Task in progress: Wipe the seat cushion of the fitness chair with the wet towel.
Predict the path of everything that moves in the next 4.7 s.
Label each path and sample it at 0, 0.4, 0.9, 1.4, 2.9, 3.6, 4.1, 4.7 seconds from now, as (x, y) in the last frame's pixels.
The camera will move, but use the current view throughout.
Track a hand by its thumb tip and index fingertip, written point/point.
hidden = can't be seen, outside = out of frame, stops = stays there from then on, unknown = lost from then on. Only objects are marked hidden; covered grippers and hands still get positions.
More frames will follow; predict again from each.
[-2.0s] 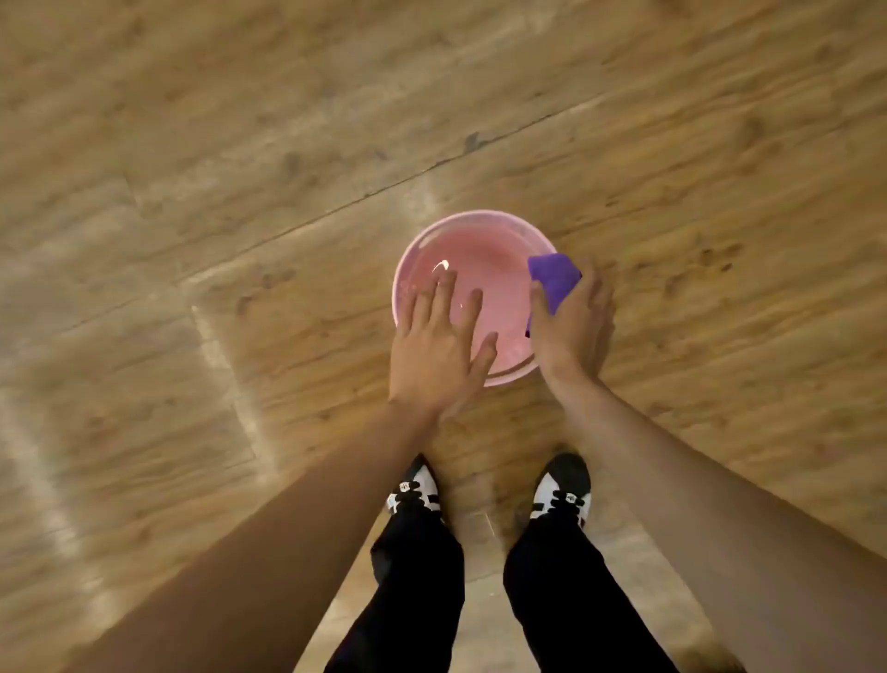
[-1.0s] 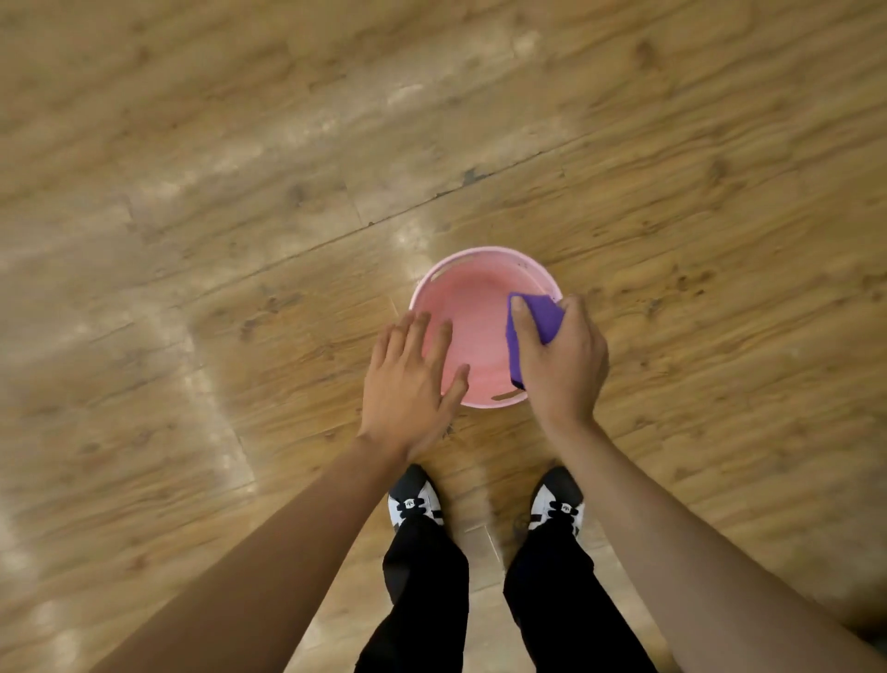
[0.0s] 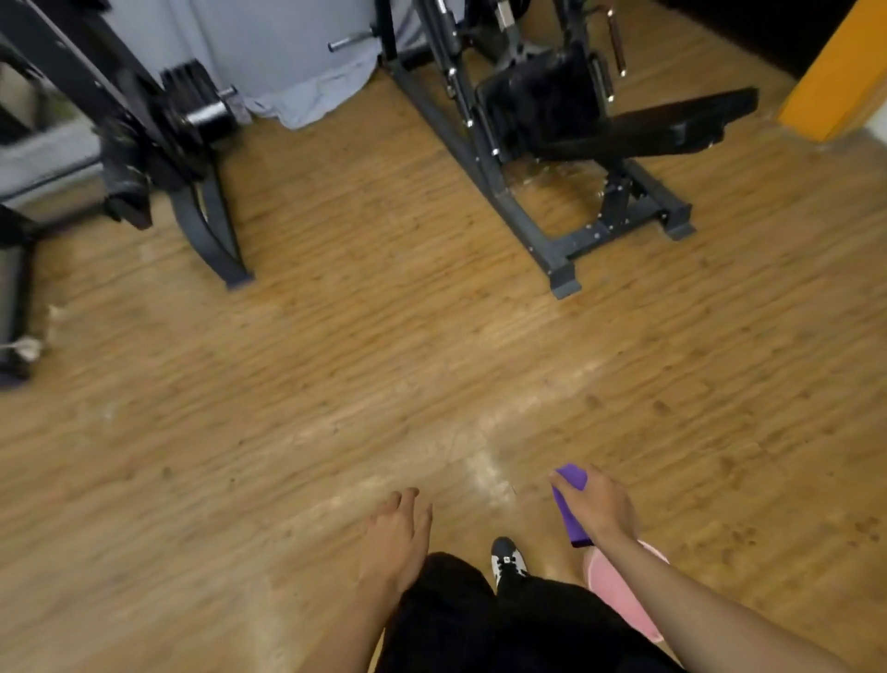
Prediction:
purple towel: (572, 502) (482, 371) (449, 277) (452, 159) (512, 145) (514, 156) (512, 147) (510, 147)
left hand: (424, 503)/(416, 492) (337, 371)/(337, 379) (343, 235)/(341, 249) (369, 124)/(366, 142) (498, 120)/(506, 122) (496, 132)/(511, 130) (498, 131)/(512, 127) (498, 128)/(512, 121)
right hand: (552, 471)/(575, 491) (466, 344)/(486, 363) (445, 260)/(458, 274) (452, 143)/(461, 158) (515, 143)/(515, 148) (515, 150)/(527, 160) (510, 149)/(524, 144) (507, 147)/(517, 141)

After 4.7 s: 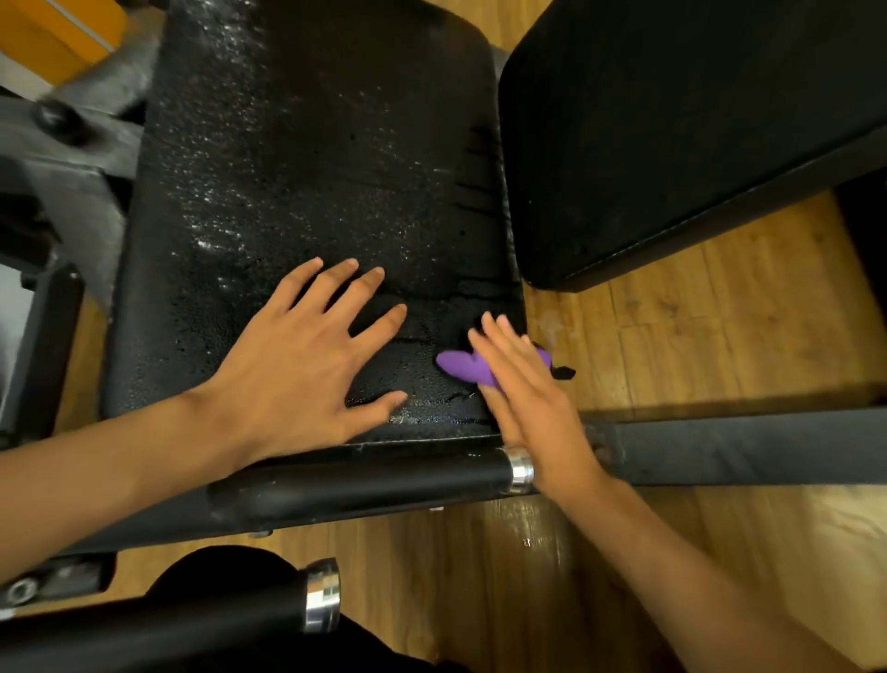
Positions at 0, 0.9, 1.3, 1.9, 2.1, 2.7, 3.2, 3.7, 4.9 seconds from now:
purple towel: (485, 366) (459, 316) (447, 209) (453, 236) (454, 271) (448, 79) (438, 217) (443, 51) (446, 3)
left hand: (393, 395)/(381, 312) (367, 398)/(356, 305) (379, 380)/(365, 289) (379, 376)/(363, 285) (382, 374)/(364, 284) (384, 371)/(366, 276) (385, 370)/(367, 280) (385, 367)/(365, 276) (392, 372)/(372, 282)
right hand: (481, 379)/(475, 325) (473, 334)/(480, 273) (471, 238)/(485, 173) (472, 262)/(476, 211) (473, 298)/(476, 232) (465, 110)/(469, 62) (455, 241)/(459, 188) (460, 71)/(453, 46) (449, 7)/(440, 12)

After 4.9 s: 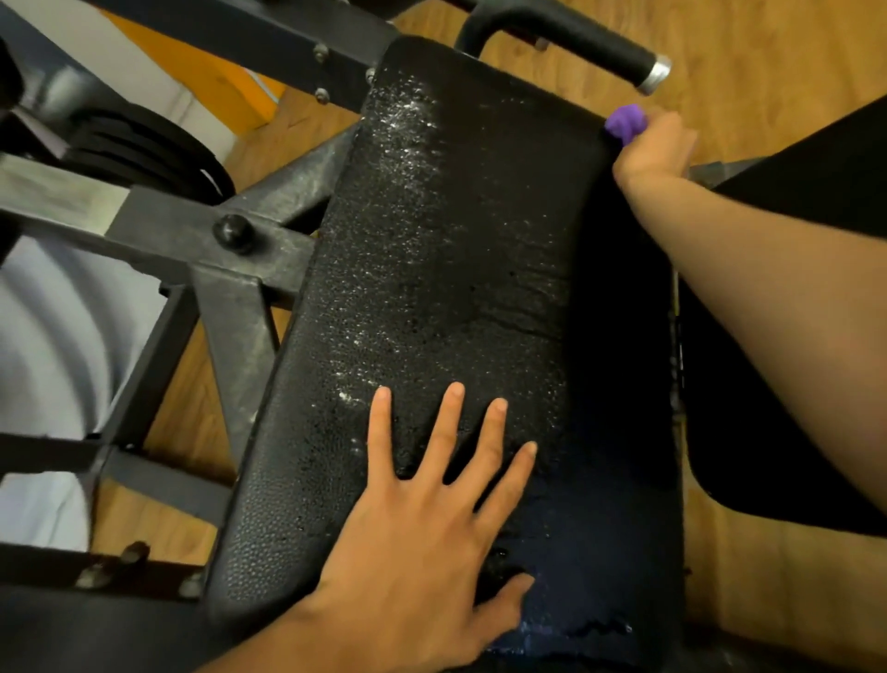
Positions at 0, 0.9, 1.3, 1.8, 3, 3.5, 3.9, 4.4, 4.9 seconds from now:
purple towel: (626, 123) (588, 287) (632, 133) (590, 274) (518, 609) (518, 312) (543, 633) (477, 604) (559, 547)
left hand: (518, 579)/(505, 444) (521, 579)/(507, 446) (523, 574)/(506, 440) (531, 565)/(512, 437) (386, 592)/(409, 476) (384, 580)/(405, 477) (380, 583)/(403, 478) (366, 575)/(397, 480) (380, 574)/(404, 477)
right hand: (632, 130)/(615, 130) (614, 319)/(607, 275) (638, 140)/(632, 142) (608, 314)/(606, 267) (537, 616)/(479, 582) (544, 327)/(518, 279) (585, 628)/(497, 621) (494, 580)/(418, 586) (587, 521)/(517, 500)

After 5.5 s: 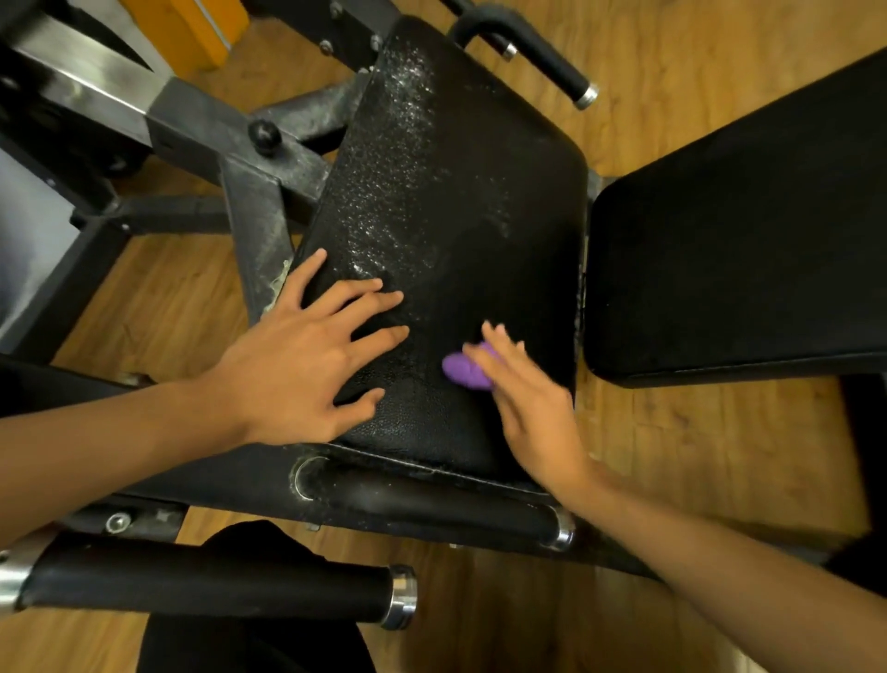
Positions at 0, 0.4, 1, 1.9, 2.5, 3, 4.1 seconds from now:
purple towel: (474, 366) (468, 335) (479, 190) (506, 172) (523, 246) (502, 226) (475, 248)
right hand: (497, 384)/(474, 344) (490, 338)/(468, 293) (498, 210)/(490, 170) (526, 190)/(525, 155) (539, 264)/(533, 224) (519, 249)/(515, 205) (494, 273)/(481, 228)

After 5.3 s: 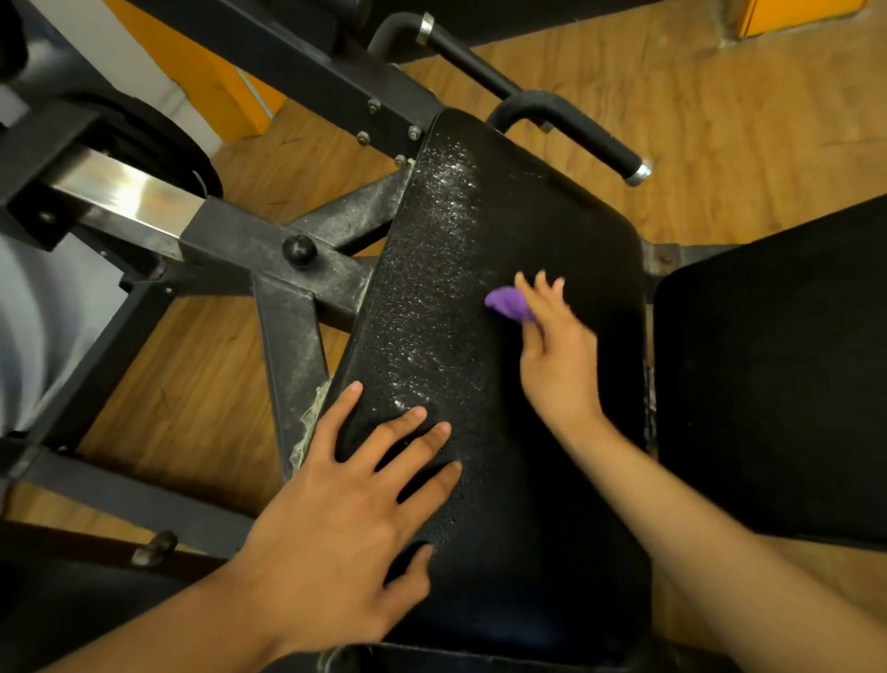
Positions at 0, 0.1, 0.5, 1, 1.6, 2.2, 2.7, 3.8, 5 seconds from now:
purple towel: (511, 304) (519, 245) (538, 159) (490, 366) (524, 148) (471, 447) (489, 246) (477, 320) (476, 506)
left hand: (421, 563)/(440, 474) (422, 563)/(443, 474) (417, 564)/(440, 472) (421, 573)/(436, 477) (417, 564)/(440, 472) (416, 557)/(434, 471) (413, 549)/(434, 472) (405, 543)/(418, 494) (409, 578)/(418, 506)
right hand: (536, 328)/(522, 278) (542, 270)/(531, 222) (549, 170)/(537, 154) (513, 390)/(496, 340) (541, 158)/(534, 142) (495, 471)/(475, 414) (511, 268)/(497, 226) (508, 341)/(471, 297) (499, 523)/(461, 486)

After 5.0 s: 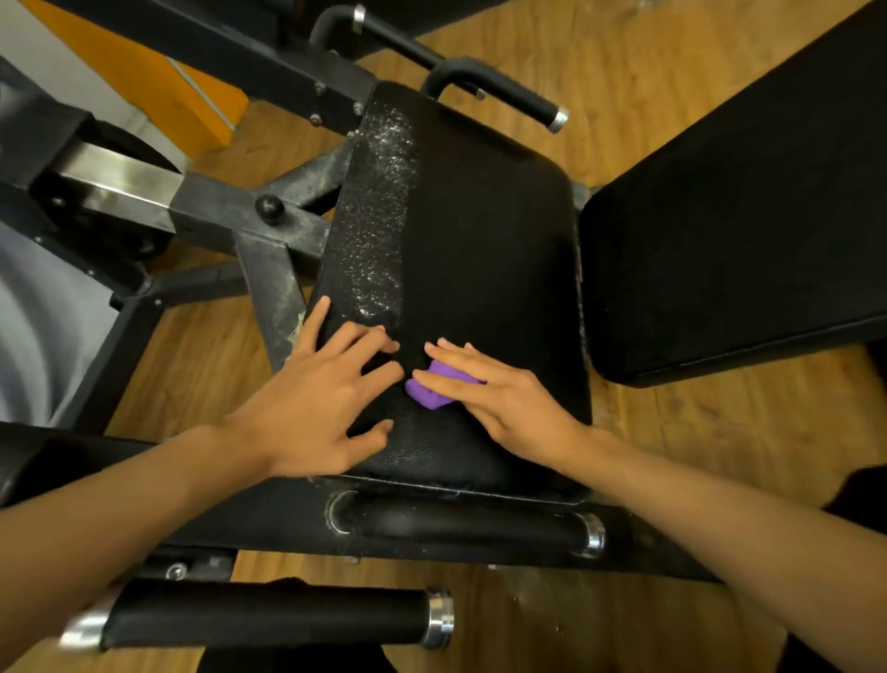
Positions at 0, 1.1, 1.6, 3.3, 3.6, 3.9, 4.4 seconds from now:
purple towel: (438, 384) (431, 437) (478, 440) hidden hidden (397, 435) (388, 443)
left hand: (386, 429)/(391, 389) (259, 641)/(301, 551) (262, 635)/(296, 550) unknown
right hand: (459, 397)/(423, 368) (443, 423)/(388, 411) (496, 436)/(437, 416) unknown

